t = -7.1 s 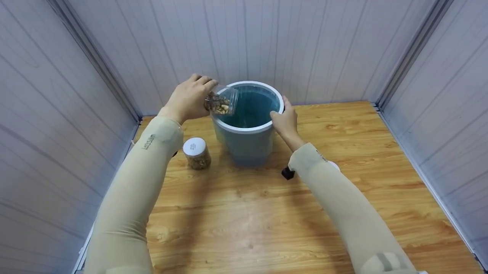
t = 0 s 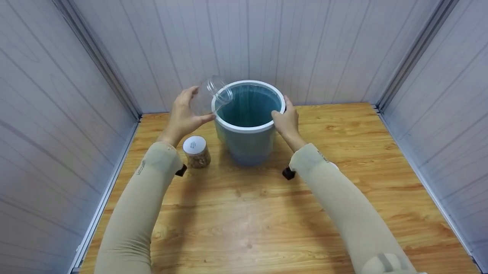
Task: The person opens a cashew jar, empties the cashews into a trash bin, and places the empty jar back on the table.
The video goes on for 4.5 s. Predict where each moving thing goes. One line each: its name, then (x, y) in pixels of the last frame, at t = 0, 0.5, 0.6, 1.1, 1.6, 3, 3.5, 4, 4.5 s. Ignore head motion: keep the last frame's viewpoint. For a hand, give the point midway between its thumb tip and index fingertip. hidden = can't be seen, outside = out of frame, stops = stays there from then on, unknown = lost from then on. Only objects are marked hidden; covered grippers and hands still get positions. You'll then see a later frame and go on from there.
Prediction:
open clear plastic jar: (210, 97) (208, 99) (207, 99) (204, 104) (203, 111) (204, 134) (208, 138) (213, 144) (219, 150)
left hand: (205, 100) (204, 103) (203, 104) (201, 109) (200, 115) (203, 136) (208, 142) (211, 148) (216, 153)
right hand: (277, 102) (278, 102) (277, 102) (277, 102) (279, 99) (301, 110) (307, 118) (313, 126) (316, 131)

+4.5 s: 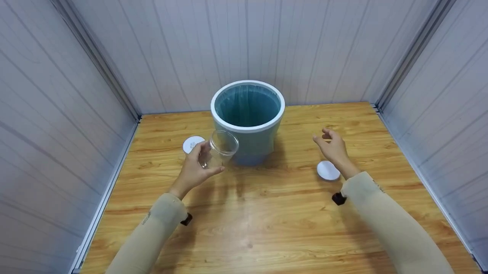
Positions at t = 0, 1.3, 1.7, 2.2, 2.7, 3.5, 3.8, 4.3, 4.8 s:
open clear plastic jar: (219, 150) (241, 165) (249, 168) (256, 169) (260, 171) (260, 173) (258, 174) (255, 177) (255, 178)
left hand: (216, 153) (239, 168) (245, 171) (251, 172) (257, 175) (257, 177) (255, 177) (254, 178) (251, 179)
right hand: (316, 131) (314, 138) (312, 141) (309, 143) (307, 144) (304, 139) (302, 135) (300, 135) (299, 132)

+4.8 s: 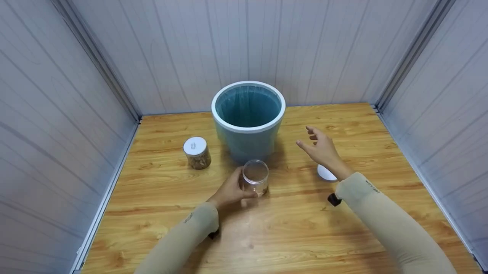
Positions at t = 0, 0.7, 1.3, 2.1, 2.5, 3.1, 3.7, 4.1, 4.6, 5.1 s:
left hand: (252, 180) (237, 173) (219, 161) (198, 149) (192, 147) stops
right hand: (299, 132) (294, 124) (288, 127) (279, 136) (276, 142) (272, 149) (269, 153) (267, 154) (264, 152) (259, 150)

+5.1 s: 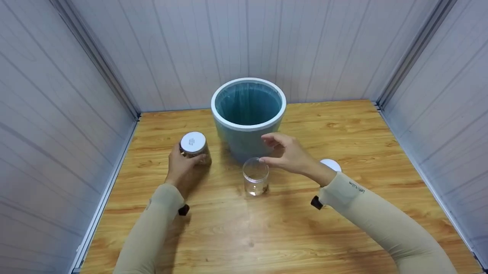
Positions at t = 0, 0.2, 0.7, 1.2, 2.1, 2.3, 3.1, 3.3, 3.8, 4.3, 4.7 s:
nut jar with white lid: (195, 148) (196, 148) (201, 149) (203, 153) (211, 160) (213, 161) (219, 163) (219, 163) (220, 163) (225, 162) (229, 162)
left hand: (192, 146) (193, 145) (198, 147) (202, 150) (210, 156) (212, 158) (217, 161) (219, 161) (220, 162) (222, 161) (226, 163)
right hand: (259, 148) (258, 147) (254, 146) (247, 148) (235, 159) (234, 161) (227, 155) (226, 155) (223, 157) (229, 154) (234, 156)

